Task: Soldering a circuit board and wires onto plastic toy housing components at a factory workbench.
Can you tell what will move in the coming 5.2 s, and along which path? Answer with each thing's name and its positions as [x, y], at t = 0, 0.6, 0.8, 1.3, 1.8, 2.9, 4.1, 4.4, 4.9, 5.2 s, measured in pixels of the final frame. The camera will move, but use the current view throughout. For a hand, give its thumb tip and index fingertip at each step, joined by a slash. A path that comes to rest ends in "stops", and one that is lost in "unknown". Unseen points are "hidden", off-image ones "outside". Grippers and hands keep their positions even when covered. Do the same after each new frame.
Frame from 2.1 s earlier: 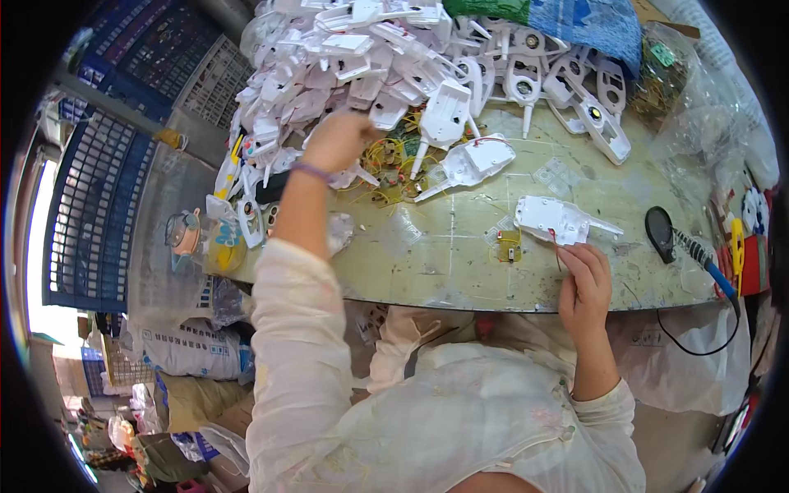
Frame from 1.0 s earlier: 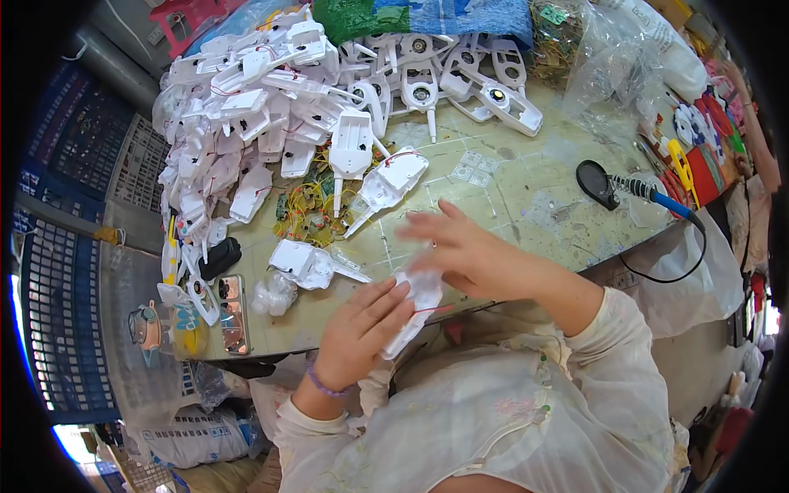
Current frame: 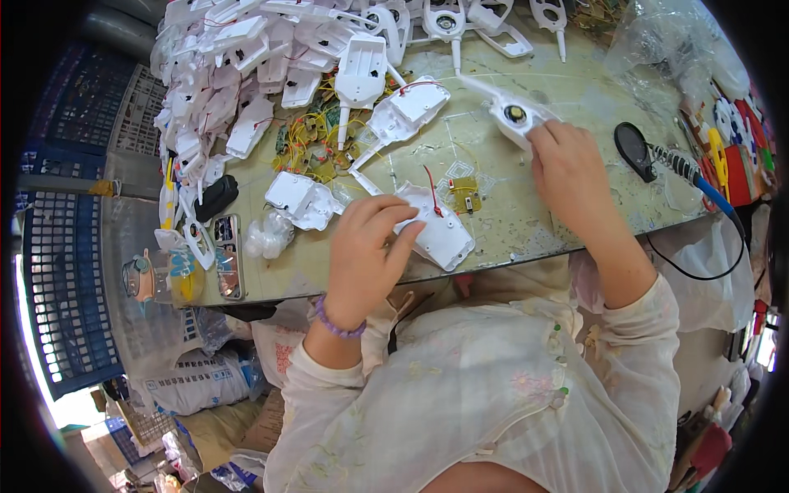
white back housing with red and black wires: [432, 227] [443, 228] [441, 228] [438, 241] [446, 244] [452, 245] [440, 247] [450, 244] stops
small green circuit board with yellow wires: [465, 195] [465, 195] [465, 195] [464, 192] [487, 182] [495, 171] [496, 166] [496, 166] [487, 179] [487, 180]
white front housing with one speaker: [520, 118] [549, 67] [504, 104] [523, 127] stops
white front housing with two speakers: [508, 126] [539, 96] stops
left hand: [417, 226]/[408, 212] [444, 193]/[437, 188] [429, 196]/[421, 187] [427, 211]/[419, 210] [446, 211]/[442, 204] [448, 203]/[448, 202] [449, 210]/[447, 203] [459, 207]/[454, 204] [467, 208]/[465, 199] [467, 202]/[464, 192]
right hand: [541, 149]/[539, 140] [557, 107]/[557, 93] [522, 164]/[519, 141] [468, 213]/[461, 192] [501, 175]/[497, 164] [479, 216]/[475, 209] [483, 221]/[479, 212] [502, 236]/[497, 223] [602, 206]/[607, 195] [551, 235]/[556, 224]

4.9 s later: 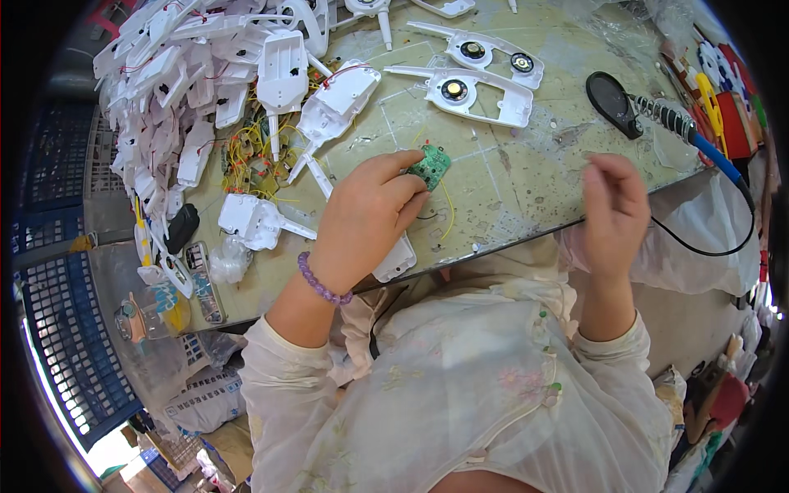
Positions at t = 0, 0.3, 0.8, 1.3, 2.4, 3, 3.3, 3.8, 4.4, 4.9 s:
blue and black soldering iron: [695, 138] [695, 138] [695, 138] [708, 142] [533, 204] [531, 204] [532, 204] [531, 205] [541, 211] [574, 215]
left hand: [420, 198]/[416, 189] [417, 192]/[411, 182] [401, 199]/[398, 191] [423, 192]/[422, 181] [415, 189]/[418, 182] [415, 189]/[418, 182] [416, 189]/[418, 183] [417, 189]/[418, 182] [418, 192]/[416, 185] [412, 199]/[414, 188]
right hand: [579, 175]/[584, 161] [519, 217]/[524, 204] [446, 228]/[451, 206] [705, 133]/[702, 125] [573, 210]/[576, 199] [570, 210]/[573, 199] [569, 208]/[574, 196] [563, 208]/[570, 200] [581, 219]/[584, 207] [606, 224]/[610, 214]

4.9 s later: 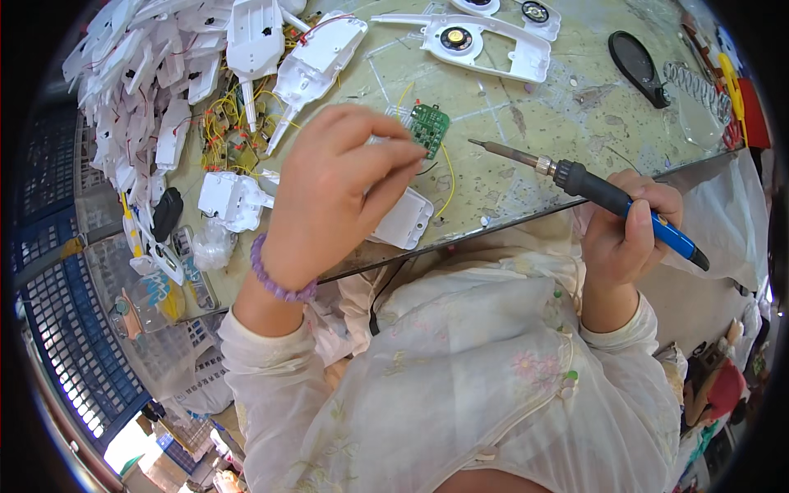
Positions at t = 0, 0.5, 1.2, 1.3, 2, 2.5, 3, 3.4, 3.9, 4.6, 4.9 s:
blue and black soldering iron: [603, 194] [625, 205] [560, 199] [548, 195] [526, 191] [525, 193] stops
left hand: [406, 168]/[408, 155] [403, 178]/[410, 172] [399, 170]/[404, 159] stops
right hand: [635, 204]/[639, 193] [636, 206]/[641, 195] [583, 214]/[595, 201] [580, 213]/[591, 199] [574, 212]/[587, 195] [575, 212]/[586, 195] [574, 211]/[585, 194] [571, 212]/[584, 195] [573, 216]/[586, 197] stops

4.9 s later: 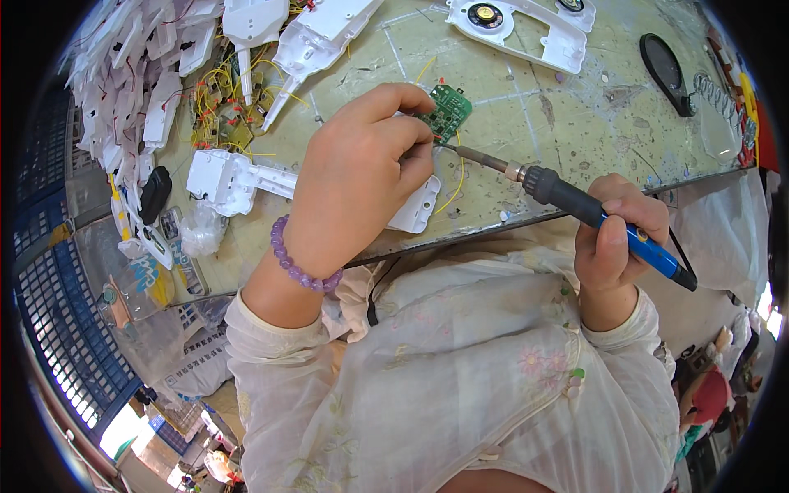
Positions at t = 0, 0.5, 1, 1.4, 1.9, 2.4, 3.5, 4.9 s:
white back housing with red and black wires: [417, 207] [417, 207] [417, 207] [417, 207] [417, 207] [417, 207] [417, 207] [384, 167]
small green circuit board with yellow wires: [446, 112] [446, 112] [445, 113] [445, 113] [444, 112] [453, 112] [354, 151] [411, 194]
blue and black soldering iron: [579, 205] [577, 205] [579, 206] [591, 209] [629, 204] hidden hidden hidden
right hand: [601, 223]/[617, 205] [595, 223]/[610, 203] [594, 217]/[609, 201] [609, 216]/[620, 201] [648, 215]/[651, 202] unknown

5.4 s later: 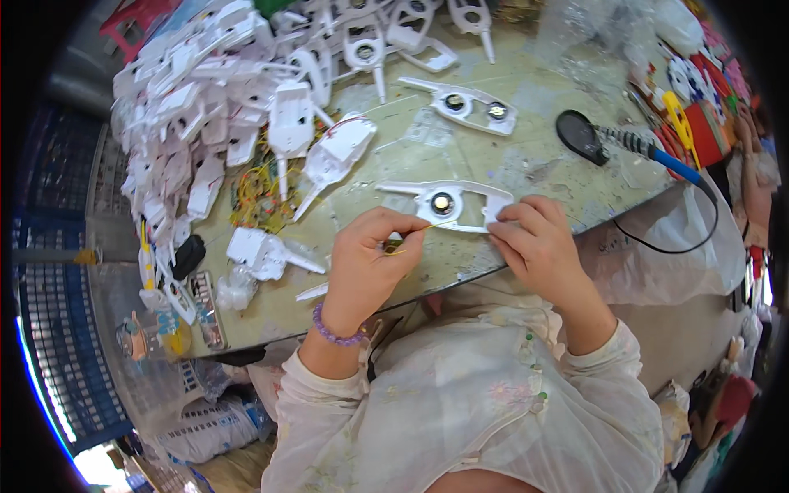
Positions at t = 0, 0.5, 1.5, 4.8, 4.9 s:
small green circuit board with yellow wires: [393, 243] [405, 242] [432, 227] hidden hidden
blue and black soldering iron: [660, 155] [688, 162] [556, 221] [528, 208] [525, 207]
left hand: [415, 236]/[419, 225] [428, 236]/[421, 232] [441, 222]/[437, 217] unknown
right hand: [501, 238]/[504, 226] [700, 162]/[696, 159] [587, 263]/[588, 240] [554, 262]/[565, 238] [552, 260]/[563, 236]

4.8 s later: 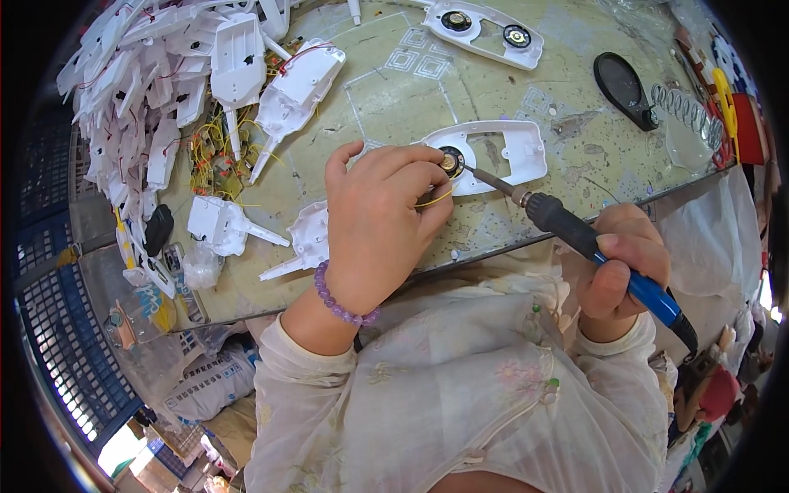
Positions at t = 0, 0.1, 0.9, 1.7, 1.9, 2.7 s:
blue and black soldering iron: [579, 234] [575, 231] [616, 230] [624, 220] [619, 219] [589, 220]
right hand: [582, 269]/[604, 239] [580, 265]/[601, 235] [649, 265]/[647, 234] [650, 247]/[651, 220] [642, 244]/[645, 217] [607, 244]/[618, 218]

